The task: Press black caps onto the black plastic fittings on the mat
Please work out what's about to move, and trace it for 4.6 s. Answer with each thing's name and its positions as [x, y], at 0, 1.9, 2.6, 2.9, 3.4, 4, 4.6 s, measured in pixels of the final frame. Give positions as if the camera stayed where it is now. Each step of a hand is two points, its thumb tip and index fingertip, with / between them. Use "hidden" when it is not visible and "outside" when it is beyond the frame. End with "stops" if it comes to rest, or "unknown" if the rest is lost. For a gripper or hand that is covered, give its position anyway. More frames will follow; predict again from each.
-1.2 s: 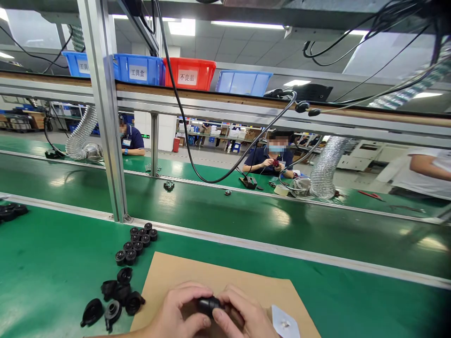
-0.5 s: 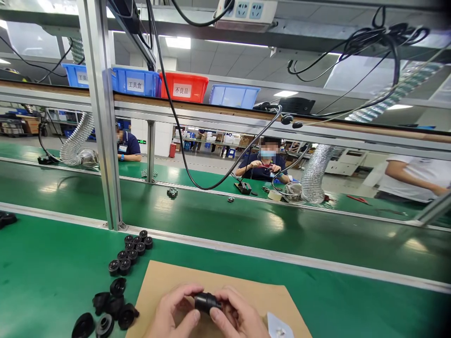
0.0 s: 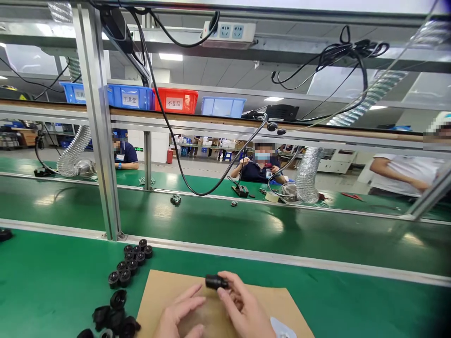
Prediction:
black fitting with cap: [216, 282] [233, 268] stops
black plastic fitting: [129, 328] hidden hidden [209, 304] [212, 310] [211, 315] [209, 319]
round black cap: [148, 252] [146, 250] [145, 256] [181, 307] [196, 317] [195, 306] [195, 309]
left hand: [202, 330]/[205, 302] [144, 265]/[153, 247] [141, 262]/[147, 251] [173, 321]/[183, 297] [193, 335]/[200, 312] [199, 327]/[198, 295] [200, 327]/[206, 303]

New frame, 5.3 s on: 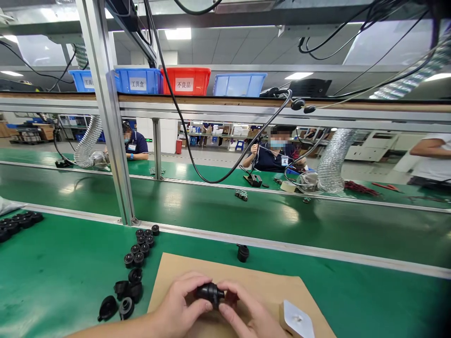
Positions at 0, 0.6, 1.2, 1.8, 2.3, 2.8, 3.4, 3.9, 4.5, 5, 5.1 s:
left hand: [208, 307]/[215, 283] [211, 311]/[216, 285] [212, 311]/[215, 284] [213, 313]/[219, 291] [213, 310]/[216, 285] [213, 312]/[216, 287] [211, 310]/[213, 285] [214, 313]/[217, 291] [214, 316]/[216, 290] [218, 319]/[219, 293] [218, 318]/[218, 292]

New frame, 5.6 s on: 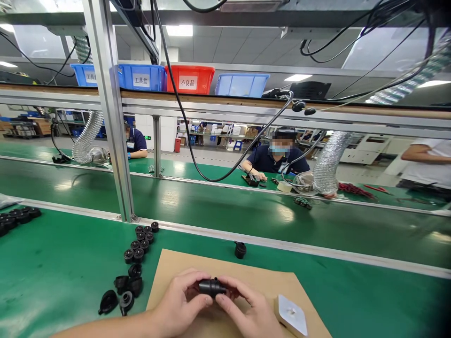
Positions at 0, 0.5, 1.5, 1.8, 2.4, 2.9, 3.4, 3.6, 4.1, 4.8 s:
black plastic fitting: [217, 288] [218, 293] [219, 294] [219, 295] [220, 283] [231, 253] stops
round black cap: [205, 286] [205, 290] [206, 289] [207, 292] [208, 280] [230, 250] stops
black plastic fitting: [135, 271] [135, 271] [135, 271] [135, 271] [135, 271] [135, 271] [162, 281] [174, 285] [205, 296] [220, 287]
left hand: [213, 300]/[215, 284] [215, 303]/[217, 292] [213, 304]/[216, 286] [212, 303]/[215, 284] [204, 291]/[210, 273] [206, 318]/[219, 297] [128, 272]/[143, 264] [132, 272]/[148, 265] [198, 286]/[202, 280] [157, 237]/[162, 227]
right hand: [218, 293]/[215, 281] [223, 301]/[217, 287] [233, 289]/[222, 292] [226, 302]/[215, 286] [222, 289]/[216, 276] [236, 255]/[233, 247] [233, 265]/[231, 250] [232, 268]/[228, 256] [211, 314]/[202, 284] [218, 296]/[212, 274]

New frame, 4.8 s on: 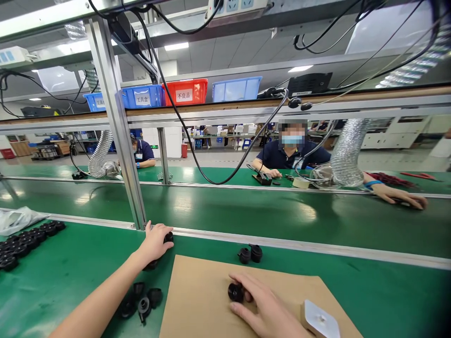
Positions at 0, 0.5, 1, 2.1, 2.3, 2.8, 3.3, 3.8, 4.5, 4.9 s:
black plastic fitting: [236, 292] [240, 290] [238, 292] [234, 295] [233, 296] [230, 297] [234, 303] [236, 291] stops
round black cap: [168, 238] [217, 299] [222, 297] [221, 292] [220, 293] [219, 295] [222, 298] [223, 284] [223, 285] [222, 289]
left hand: [170, 243]/[174, 233] [218, 310]/[225, 279] [228, 317]/[226, 299] [227, 304]/[229, 283] [229, 307]/[229, 286] [228, 310]/[228, 289] [229, 311]/[229, 290] [220, 294]/[216, 263] [217, 291]/[218, 268] [219, 297]/[227, 284]
right hand: [236, 302]/[229, 279] [239, 301]/[230, 283] [240, 305]/[230, 286] [233, 304]/[226, 288] [234, 303]/[226, 290] [240, 305]/[228, 297] [242, 295]/[246, 321] [240, 301]/[230, 284] [240, 301]/[230, 286] [236, 301]/[228, 288]

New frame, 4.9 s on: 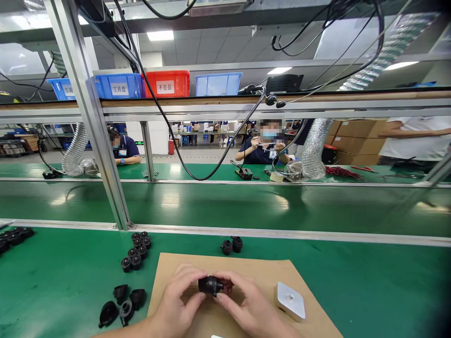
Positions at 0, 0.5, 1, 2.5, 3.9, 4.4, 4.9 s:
black plastic fitting: [216, 285] [242, 253] [237, 246] stops
round black cap: [204, 284] [242, 250] [237, 242] stops
black plastic fitting: [138, 299] hidden hidden [214, 280] hidden hidden hidden
round black cap: hidden hidden hidden [155, 247] [169, 253] [180, 268] [195, 288]
left hand: [202, 292]/[210, 279] [136, 314]/[156, 289] [138, 293]/[155, 279] [153, 257]/[162, 236] [174, 260]/[176, 249] unknown
right hand: [218, 294]/[210, 282] [242, 252]/[243, 251] [241, 246]/[240, 237] [216, 291]/[209, 277] unknown

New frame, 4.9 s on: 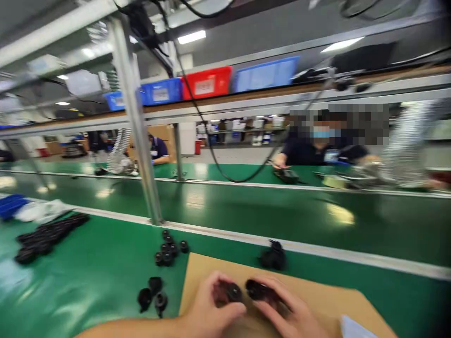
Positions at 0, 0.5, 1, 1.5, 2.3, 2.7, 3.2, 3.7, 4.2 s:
black plastic fitting: hidden [254, 294] [253, 296] [253, 295] [253, 302] [251, 297] [251, 303] [255, 295] [256, 296]
round black cap: [232, 293] [238, 290] [238, 291] [239, 291] [239, 298] [237, 291] [239, 300] [242, 289] [243, 290]
left hand: [247, 310]/[235, 288] [245, 305]/[245, 285] [247, 305]/[250, 286] [248, 305]/[253, 287] [250, 315]/[255, 294] [248, 307]/[251, 288] [250, 318]/[252, 289] [241, 296]/[242, 276] [242, 300]/[243, 274]

